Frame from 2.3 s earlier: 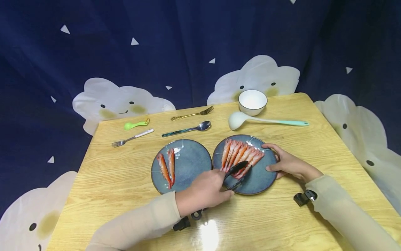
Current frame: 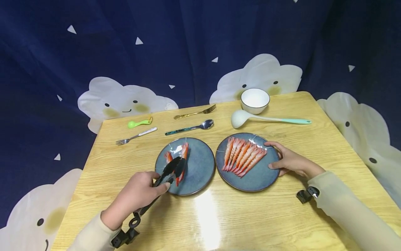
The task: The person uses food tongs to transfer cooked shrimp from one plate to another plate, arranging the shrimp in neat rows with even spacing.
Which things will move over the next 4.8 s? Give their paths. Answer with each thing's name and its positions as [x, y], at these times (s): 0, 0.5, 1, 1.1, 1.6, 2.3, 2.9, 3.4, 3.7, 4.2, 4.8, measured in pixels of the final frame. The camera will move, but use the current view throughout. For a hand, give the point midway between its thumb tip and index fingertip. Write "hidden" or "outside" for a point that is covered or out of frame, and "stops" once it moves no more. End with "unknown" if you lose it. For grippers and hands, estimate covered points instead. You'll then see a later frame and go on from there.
black food tongs: [161, 183] [177, 181] [226, 177] [232, 176] [236, 182] [230, 183] [169, 179] [147, 191] [150, 191] [174, 188] [229, 187]
cooked shrimp: [184, 161] [203, 155] [253, 160] [256, 159] [259, 168] [258, 165] stops
cooked shrimp: [171, 165] [171, 165] [171, 165] [171, 165] [171, 165] [171, 165] [171, 165] [171, 165] [174, 168] [199, 161] [261, 169]
left hand: [167, 185] [184, 184] [228, 182] [234, 181] [239, 189] [235, 183] [176, 181] [155, 188] [158, 189] [181, 190] [233, 193]

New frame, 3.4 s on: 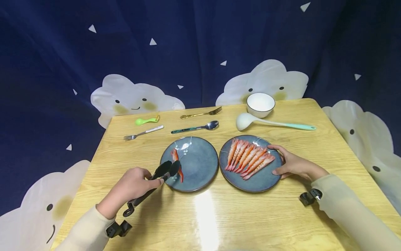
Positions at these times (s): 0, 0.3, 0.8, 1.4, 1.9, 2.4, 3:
black food tongs: [152, 184] [155, 183] [178, 181] [232, 184] [236, 180] [233, 179] [222, 170]
cooked shrimp: [178, 165] [179, 163] [203, 157] [263, 170] stops
left hand: [160, 182] [163, 183] [185, 184] [235, 189] [239, 187] [237, 185] [232, 174]

